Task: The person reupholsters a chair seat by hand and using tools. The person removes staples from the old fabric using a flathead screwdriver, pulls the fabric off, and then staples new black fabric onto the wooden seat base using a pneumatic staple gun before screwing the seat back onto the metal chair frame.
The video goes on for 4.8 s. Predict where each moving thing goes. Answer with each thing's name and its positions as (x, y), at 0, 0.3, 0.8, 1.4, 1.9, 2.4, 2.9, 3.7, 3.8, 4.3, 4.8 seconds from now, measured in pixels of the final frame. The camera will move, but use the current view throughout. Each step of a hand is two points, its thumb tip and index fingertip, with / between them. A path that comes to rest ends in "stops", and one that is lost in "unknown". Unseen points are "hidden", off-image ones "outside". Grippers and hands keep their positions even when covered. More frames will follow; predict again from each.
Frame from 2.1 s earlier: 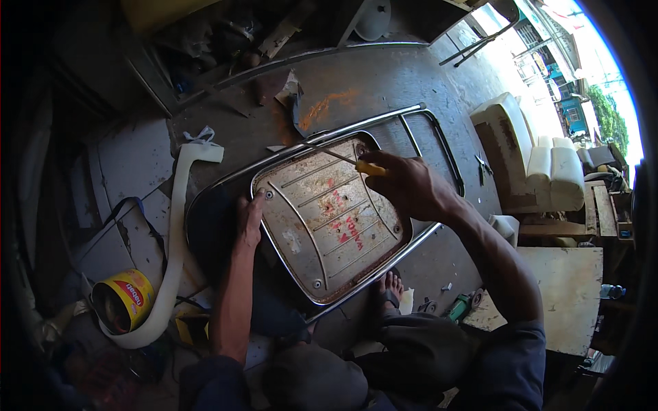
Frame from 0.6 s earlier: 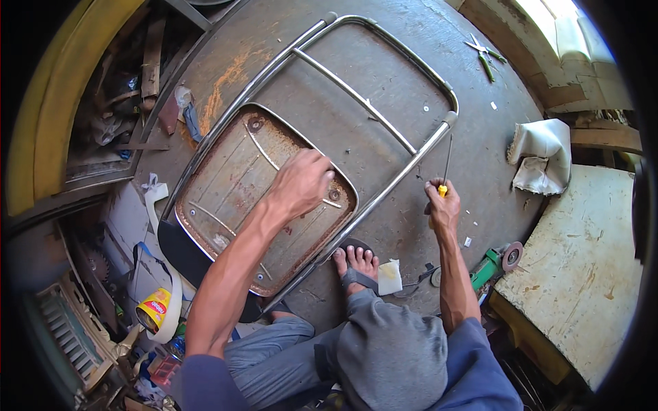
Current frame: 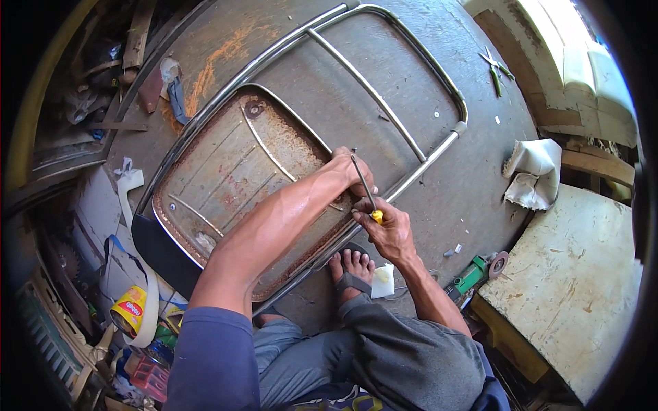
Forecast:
yellow-handled screwdriver: (371, 200) (367, 198) (371, 197) (340, 214) (386, 221) (376, 230) (374, 224) (370, 222) (370, 220) (343, 200) (359, 204)
left hand: (376, 192)/(354, 182) (353, 190)/(348, 187) (364, 199)/(350, 194) (370, 202)/(356, 192) (374, 206)/(360, 195) (375, 204)/(363, 193) stops
right hand: (357, 215)/(360, 207) (355, 211)/(359, 202) (351, 213)/(352, 206) (357, 216)/(344, 203) (387, 238)/(384, 216) (390, 256)/(383, 235) (390, 250)/(382, 228) (388, 245)/(382, 226) (387, 239)/(381, 225) (363, 208)/(364, 194) (372, 213)/(372, 194)

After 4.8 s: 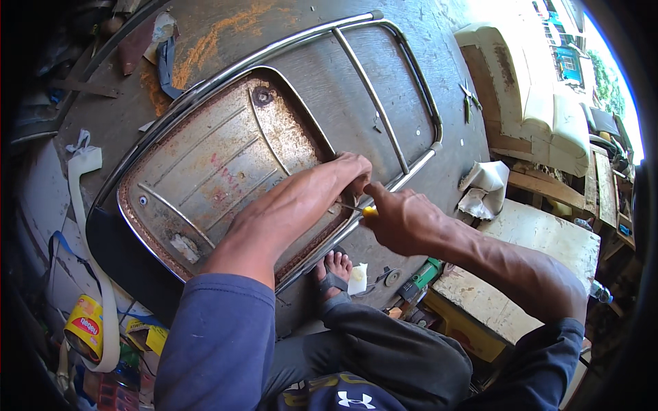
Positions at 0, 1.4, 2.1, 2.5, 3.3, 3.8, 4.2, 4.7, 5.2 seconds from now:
yellow-handled screwdriver: (364, 211) (371, 212) (371, 216) (367, 218) (374, 218) (368, 203) (365, 211) (407, 228) (410, 230)
right hand: (379, 220)/(376, 202) (387, 235)/(381, 209) (383, 239)/(375, 219) (375, 247)/(381, 224) (377, 237)/(373, 226) (372, 213)/(367, 202) (381, 219)/(380, 208) (417, 242)/(414, 226) (421, 247)/(411, 234)

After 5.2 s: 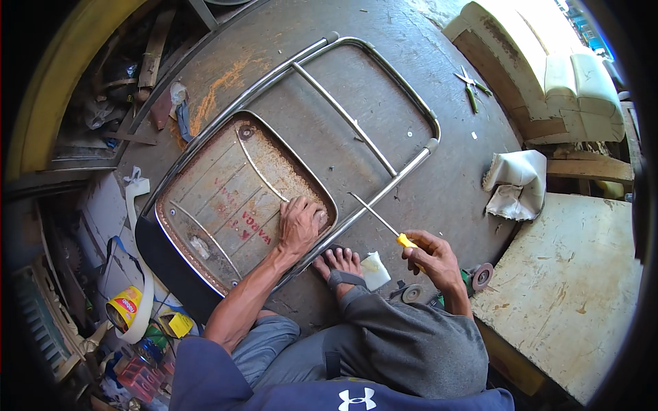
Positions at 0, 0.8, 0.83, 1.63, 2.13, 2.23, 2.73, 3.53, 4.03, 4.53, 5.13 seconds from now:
yellow-handled screwdriver: (395, 232) (399, 246) (399, 247) (376, 256) (371, 256) (372, 259) (369, 245) (349, 198) (372, 195) (373, 218) (364, 210)
small silver washer: hidden (366, 249) (367, 249) (319, 235) (320, 229) (320, 231) (301, 233) (304, 241) (302, 240) (313, 236) (345, 242)
left hand: (322, 214)/(319, 207) (363, 244)/(361, 239) (368, 248)/(366, 243) (319, 236)/(317, 232) (319, 231)/(317, 225) (319, 233)/(317, 228) (302, 232)/(299, 232) (304, 240)/(302, 240) (302, 238)/(302, 239) (310, 233)/(310, 235) (342, 240)/(347, 239)
right hand: (406, 250)/(402, 238) (409, 266)/(406, 254) (409, 267)/(406, 255) (391, 271)/(388, 256) (386, 272)/(382, 256) (386, 273)/(383, 257) (384, 258)/(378, 240) (366, 193)/(367, 192) (390, 201)/(381, 188) (383, 229)/(383, 220) (361, 233)/(363, 235)

